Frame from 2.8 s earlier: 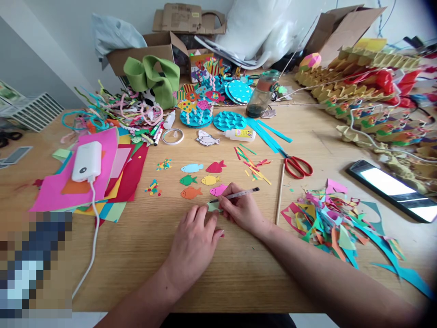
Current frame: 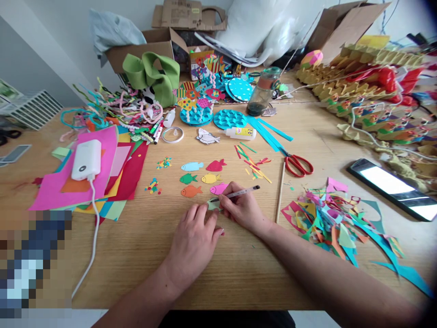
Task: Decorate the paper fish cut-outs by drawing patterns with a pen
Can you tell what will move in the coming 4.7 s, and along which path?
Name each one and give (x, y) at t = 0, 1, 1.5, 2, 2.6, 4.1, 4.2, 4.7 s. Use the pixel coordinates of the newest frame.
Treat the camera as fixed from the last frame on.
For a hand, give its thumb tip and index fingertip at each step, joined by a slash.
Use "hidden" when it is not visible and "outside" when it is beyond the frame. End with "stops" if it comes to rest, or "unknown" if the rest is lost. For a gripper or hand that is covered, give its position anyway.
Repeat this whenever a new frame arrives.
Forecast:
pen with black cap: (235, 194) (234, 194) (234, 195) (234, 195) (251, 194) (237, 203) (244, 202) (252, 199)
left hand: (218, 228)/(218, 215) (218, 227)/(218, 214) (218, 229)/(218, 214) (218, 228)/(219, 214) (218, 228)/(218, 214) (218, 224)/(219, 212) (214, 222)/(219, 213) (204, 218)/(215, 214)
right hand: (217, 195)/(224, 200) (217, 197)/(224, 201) (217, 198)/(224, 201) (217, 198)/(224, 201) (230, 188)/(235, 196) (228, 192)/(222, 194) (231, 191)/(224, 194) (236, 188)/(231, 193)

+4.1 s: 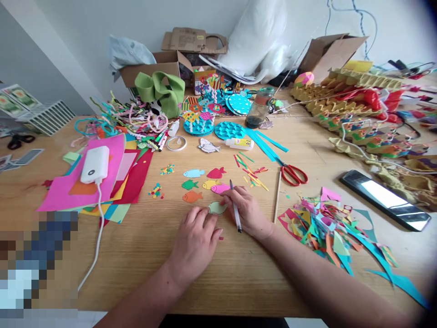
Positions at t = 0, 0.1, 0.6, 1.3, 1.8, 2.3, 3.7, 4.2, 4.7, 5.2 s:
pen with black cap: (236, 208) (243, 207) (250, 205) (251, 199) (236, 203) stops
left hand: (218, 228)/(219, 217) (214, 227)/(218, 218) (204, 222)/(216, 219) (216, 228)/(218, 216) stops
right hand: (228, 197)/(222, 200) (230, 196)/(224, 199) (235, 194)/(230, 199) (240, 191)/(224, 188) (219, 204)/(223, 206) stops

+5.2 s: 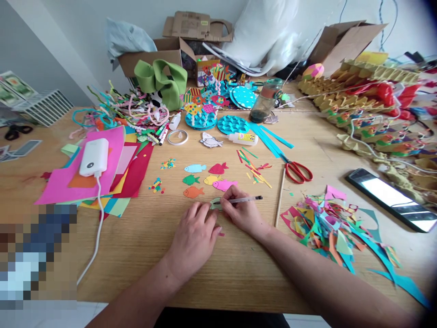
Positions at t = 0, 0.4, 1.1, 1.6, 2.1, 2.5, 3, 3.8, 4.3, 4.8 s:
pen with black cap: (238, 200) (238, 201) (246, 212) (245, 217) (241, 213) (251, 207) (253, 201) (247, 195) (243, 193) (239, 195)
right hand: (222, 200)/(226, 204) (221, 200)/(227, 204) (230, 197)/(226, 194) (228, 201)/(226, 210) (227, 199)/(227, 207) (233, 193)/(230, 200) (238, 189)/(227, 183) (230, 196)/(232, 199) (227, 197)/(233, 197) (224, 196)/(232, 198)

